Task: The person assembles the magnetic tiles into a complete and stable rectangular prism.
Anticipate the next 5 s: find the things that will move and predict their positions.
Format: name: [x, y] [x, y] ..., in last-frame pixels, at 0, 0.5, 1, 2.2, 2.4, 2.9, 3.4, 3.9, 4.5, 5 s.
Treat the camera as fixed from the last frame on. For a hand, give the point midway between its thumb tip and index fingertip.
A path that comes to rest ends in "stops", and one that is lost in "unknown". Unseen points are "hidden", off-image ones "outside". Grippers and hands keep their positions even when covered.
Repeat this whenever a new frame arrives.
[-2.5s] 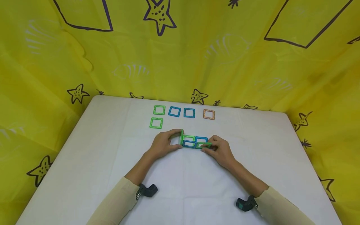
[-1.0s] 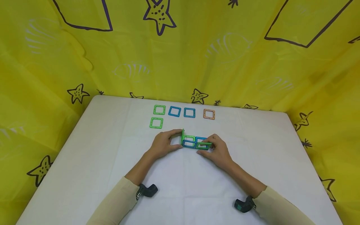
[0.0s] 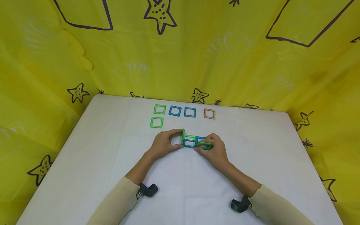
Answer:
orange square magnetic tile: [210, 114] [210, 114] [210, 114] [210, 114] [210, 114] [210, 114] [210, 114] [210, 114] [210, 126] [210, 126]
right hand: [200, 147] [200, 148] [199, 148] [199, 147] [200, 147] [204, 146] [216, 128] [216, 122] [216, 131] [216, 127]

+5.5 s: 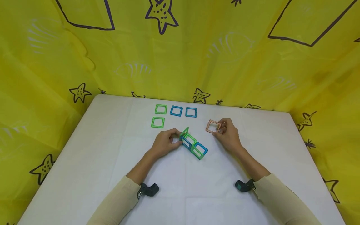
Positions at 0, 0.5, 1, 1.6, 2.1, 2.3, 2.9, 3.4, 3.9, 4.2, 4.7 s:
green and blue magnetic tile structure: [193, 144] [193, 144] [190, 148] [190, 150] stops
orange square magnetic tile: [213, 126] [212, 127] [209, 131] [205, 136] [203, 140] [202, 142] [198, 144] stops
right hand: [220, 128] [219, 129] [212, 137] [208, 143] [206, 148] [204, 149] [202, 150] [199, 151] stops

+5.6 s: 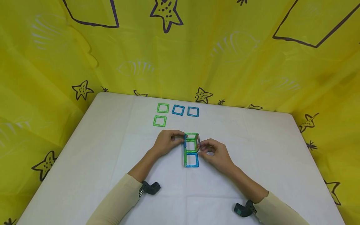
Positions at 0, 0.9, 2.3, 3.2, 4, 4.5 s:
blue square magnetic tile: [193, 111] [193, 111] [193, 111] [193, 111] [193, 112] [197, 120]
right hand: [202, 150] [204, 148] [204, 128] [201, 121] [198, 120] [199, 128]

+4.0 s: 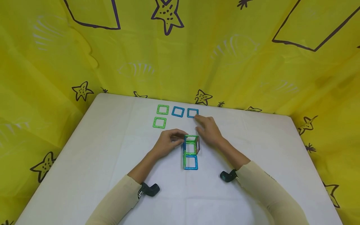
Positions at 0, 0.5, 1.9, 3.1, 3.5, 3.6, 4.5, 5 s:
blue square magnetic tile: [193, 113] [197, 122] [199, 125] [203, 130] [205, 134] [206, 136] [207, 149] [205, 155]
right hand: [198, 122] [199, 130] [206, 126] [208, 134] [209, 138] [210, 140] [211, 156] [209, 163]

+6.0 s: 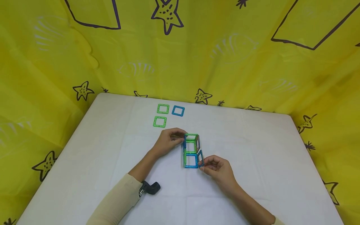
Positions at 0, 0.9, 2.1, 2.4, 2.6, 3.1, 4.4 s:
right hand: [204, 167] [203, 167] [203, 166] [203, 166] [203, 166] [204, 166] [211, 149]

